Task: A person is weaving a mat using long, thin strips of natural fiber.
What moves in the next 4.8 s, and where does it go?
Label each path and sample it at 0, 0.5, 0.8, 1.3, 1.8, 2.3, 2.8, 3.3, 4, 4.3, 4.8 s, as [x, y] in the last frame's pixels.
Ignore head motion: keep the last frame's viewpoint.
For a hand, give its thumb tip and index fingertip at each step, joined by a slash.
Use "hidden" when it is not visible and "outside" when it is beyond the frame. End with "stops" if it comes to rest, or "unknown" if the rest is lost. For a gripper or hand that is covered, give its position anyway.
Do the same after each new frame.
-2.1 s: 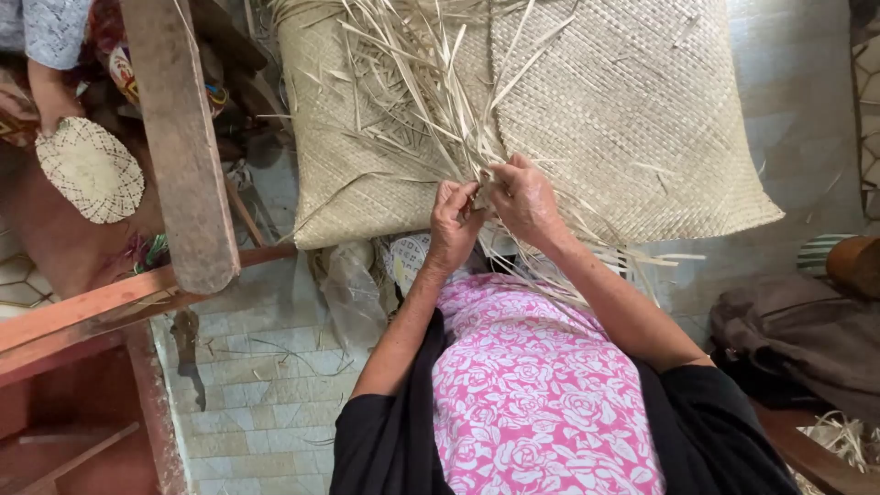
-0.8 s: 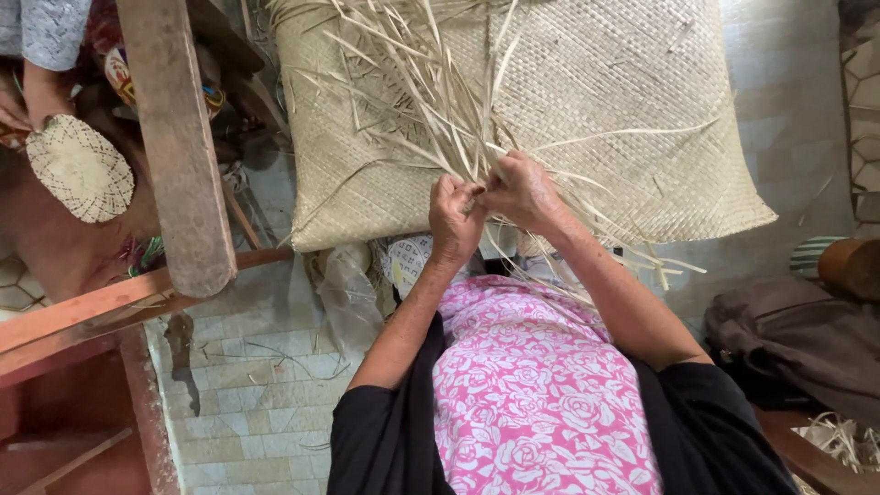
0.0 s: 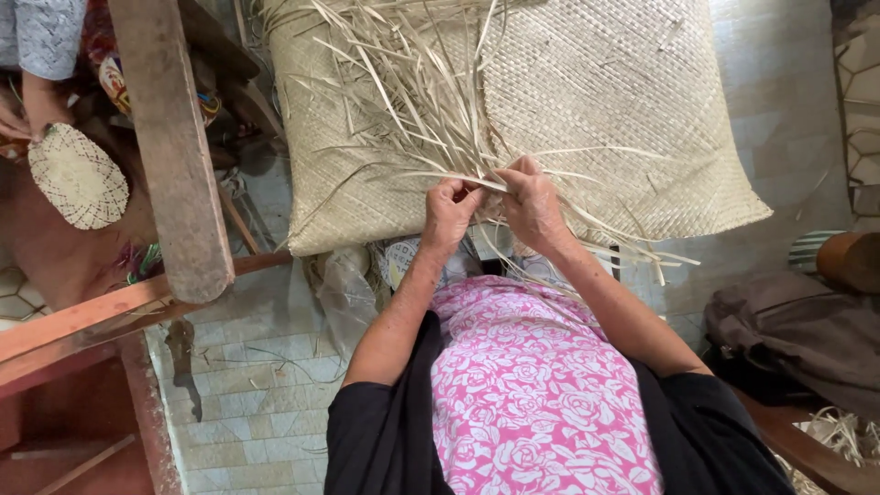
small weaving with long loose fiber strips: [487, 190] [489, 188] [499, 186] [493, 188] [494, 191] [494, 192] [488, 190] [489, 195] [481, 204] stops
left hand: [493, 192]/[488, 194] [489, 187]/[482, 195] [493, 190]/[484, 198] [493, 192]/[484, 203] [500, 190]/[489, 206] [491, 189]/[489, 189] [495, 193]/[490, 189] [495, 192]/[488, 190] [459, 188]/[466, 195] [436, 197]/[436, 214] [454, 219]/[434, 224]
right hand: [499, 197]/[487, 178] [481, 201]/[494, 196] [509, 197]/[518, 173] [487, 201]/[498, 192] [628, 152]/[636, 142] [500, 214]/[501, 219] [497, 202]/[493, 186] [517, 203]/[523, 200] [480, 252]/[502, 196] [480, 240]/[499, 191] [485, 229]/[503, 190]

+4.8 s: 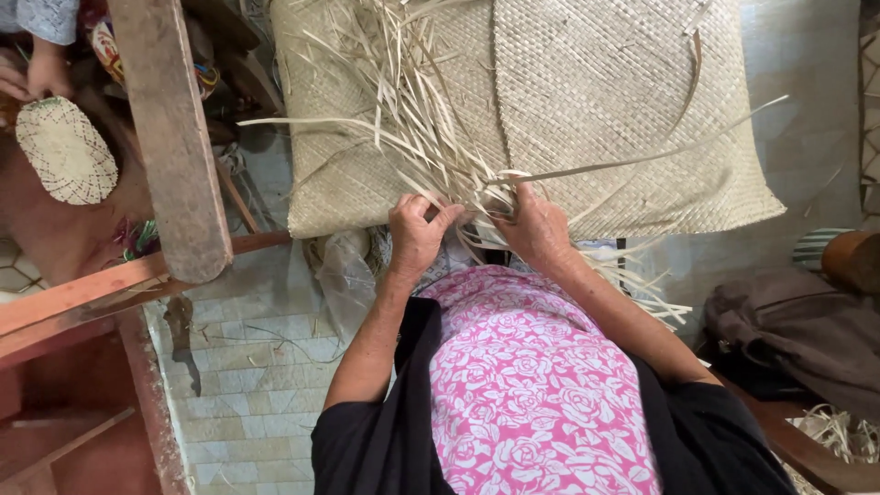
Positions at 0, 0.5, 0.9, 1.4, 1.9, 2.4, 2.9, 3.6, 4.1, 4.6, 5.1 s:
small weaving with long loose fiber strips: [484, 193] [483, 195] [485, 191] [495, 188] [503, 186] [510, 189] [505, 185] [498, 183] [511, 179] stops
left hand: [461, 208]/[440, 213] [449, 202]/[440, 200] [452, 176]/[447, 177] [443, 161]/[431, 99] [482, 203]/[481, 187] [493, 194]/[491, 181] [496, 199]/[486, 193] [466, 175]/[467, 175] [488, 182]/[486, 190] [417, 147]/[419, 134] [499, 191]/[507, 181]
right hand: [492, 218]/[512, 180] [494, 219]/[512, 182] [497, 214]/[513, 178] [511, 208]/[520, 177] [512, 206]/[530, 168] [495, 222]/[525, 188] [600, 71]/[521, 95] [516, 187]/[514, 150] [527, 185]/[538, 144] [531, 182]/[542, 146] [521, 183]/[535, 146]

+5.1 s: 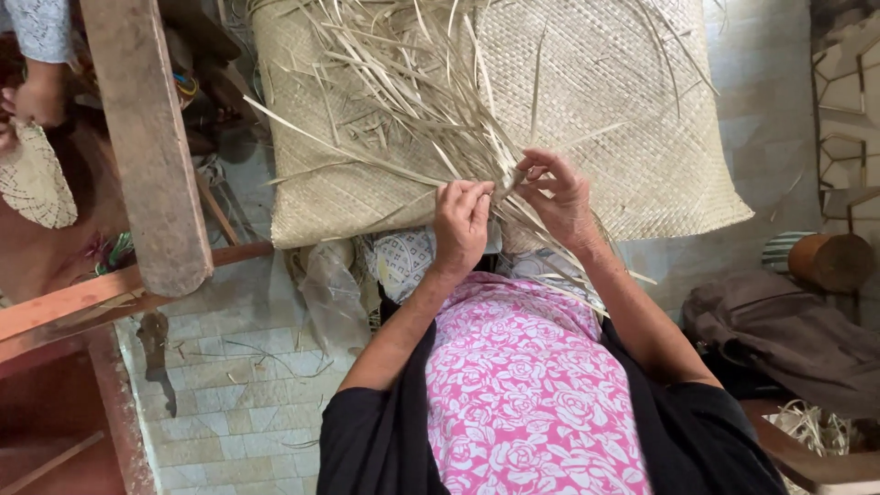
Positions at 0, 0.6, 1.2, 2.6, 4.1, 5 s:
small weaving with long loose fiber strips: [500, 182] [498, 183] [495, 181] [477, 186] stops
left hand: [485, 196]/[492, 187] [492, 193]/[487, 192] [484, 179]/[485, 197] [483, 189]/[473, 195] [487, 195]/[480, 192] [491, 193]/[483, 201]
right hand: [506, 188]/[519, 151] [508, 185]/[501, 180] [508, 195]/[509, 220] [484, 186]/[473, 181] [487, 195]/[484, 184] [483, 196]/[478, 184]

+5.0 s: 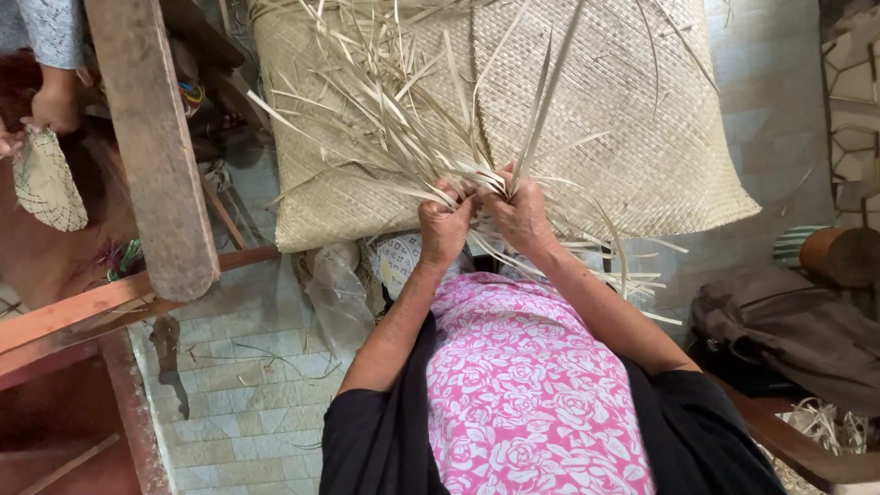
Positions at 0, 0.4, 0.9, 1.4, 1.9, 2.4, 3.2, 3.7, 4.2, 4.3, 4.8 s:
small weaving with long loose fiber strips: [478, 184] [476, 188] [477, 191] [470, 197] [460, 195] [463, 195] [463, 199] [462, 198] [451, 204] [449, 208] [442, 211]
left hand: [491, 193]/[483, 201] [484, 183]/[476, 195] [470, 191]/[464, 187] [455, 218]/[441, 222] [414, 205]/[419, 219] [438, 211]/[430, 214] [471, 272]/[482, 254] [428, 215]/[419, 231] [442, 206]/[426, 209] [433, 209]/[416, 211] [403, 203]/[357, 205]
right hand: [483, 196]/[477, 184] [472, 210]/[485, 210] [626, 144]/[733, 104] [467, 225]/[488, 229] [461, 217]/[480, 222] [462, 215]/[484, 222] [460, 224]/[470, 228] [470, 199]/[470, 225] [466, 244]/[468, 226] [472, 225]/[469, 203] [453, 248]/[473, 174]

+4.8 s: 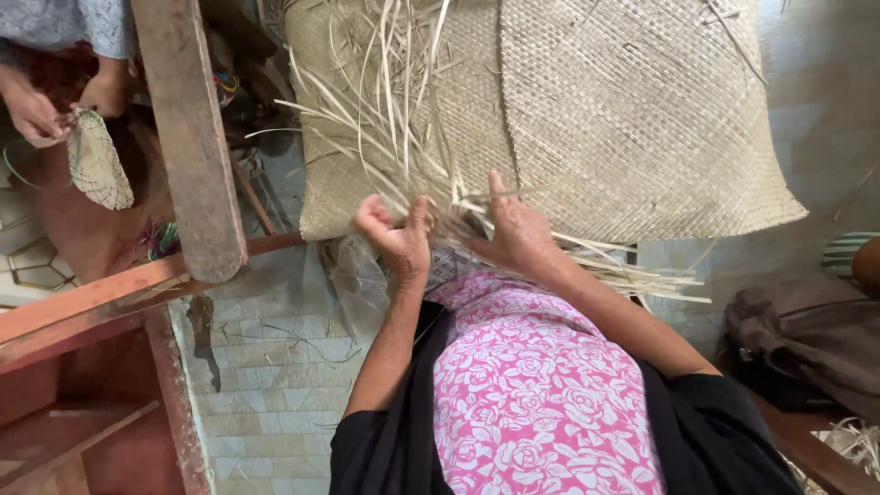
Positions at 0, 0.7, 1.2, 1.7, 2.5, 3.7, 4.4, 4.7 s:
small weaving with long loose fiber strips: [461, 206] [515, 159] [487, 178] [480, 181] [471, 188] [474, 181] [470, 192] [454, 202]
left hand: [422, 196]/[376, 197] [411, 184]/[410, 189] [471, 182]/[466, 176] [467, 192]/[464, 193] [464, 190]/[459, 188] [465, 189]/[451, 199] [456, 191]/[452, 197] [438, 200]/[429, 214]
right hand: [470, 243]/[493, 170] [539, 181]/[546, 146] [510, 202]/[511, 171] [488, 204]/[490, 198] [481, 175]/[473, 169] [483, 209]/[484, 203] [637, 104]/[541, 130] [559, 126]/[611, 85]

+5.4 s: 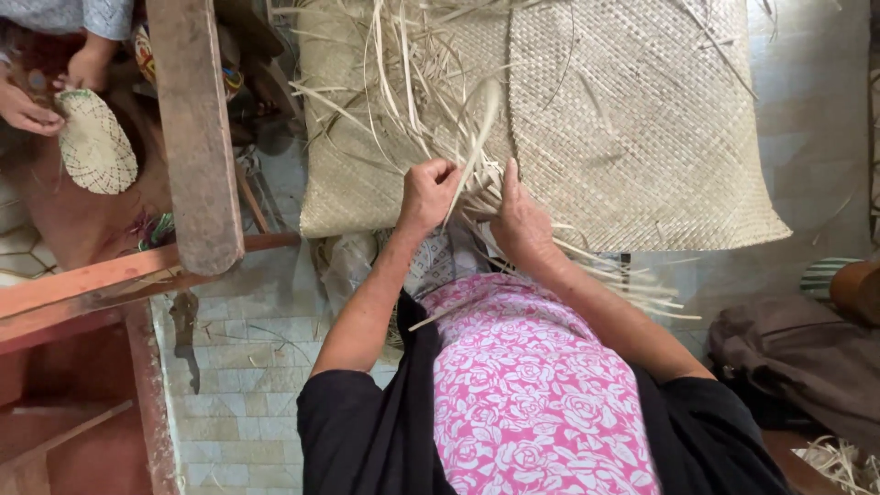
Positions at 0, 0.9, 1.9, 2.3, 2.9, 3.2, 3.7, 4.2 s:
small weaving with long loose fiber strips: [478, 184] [481, 185] [480, 182] [481, 179] [474, 177] [468, 177] [471, 171] [486, 157]
left hand: [464, 171]/[457, 178] [471, 186]/[455, 188] [469, 176]/[453, 180] [495, 165]/[484, 165] [454, 145]/[465, 167] [412, 148]/[440, 165] [461, 149]/[451, 163] [451, 146]/[451, 153]
right hand: [495, 221]/[513, 160] [483, 222]/[494, 205] [500, 163]/[508, 166] [503, 153]/[504, 155] [492, 153]/[492, 157] [483, 193]/[493, 176] [465, 204]/[483, 195] [495, 170]/[496, 175]

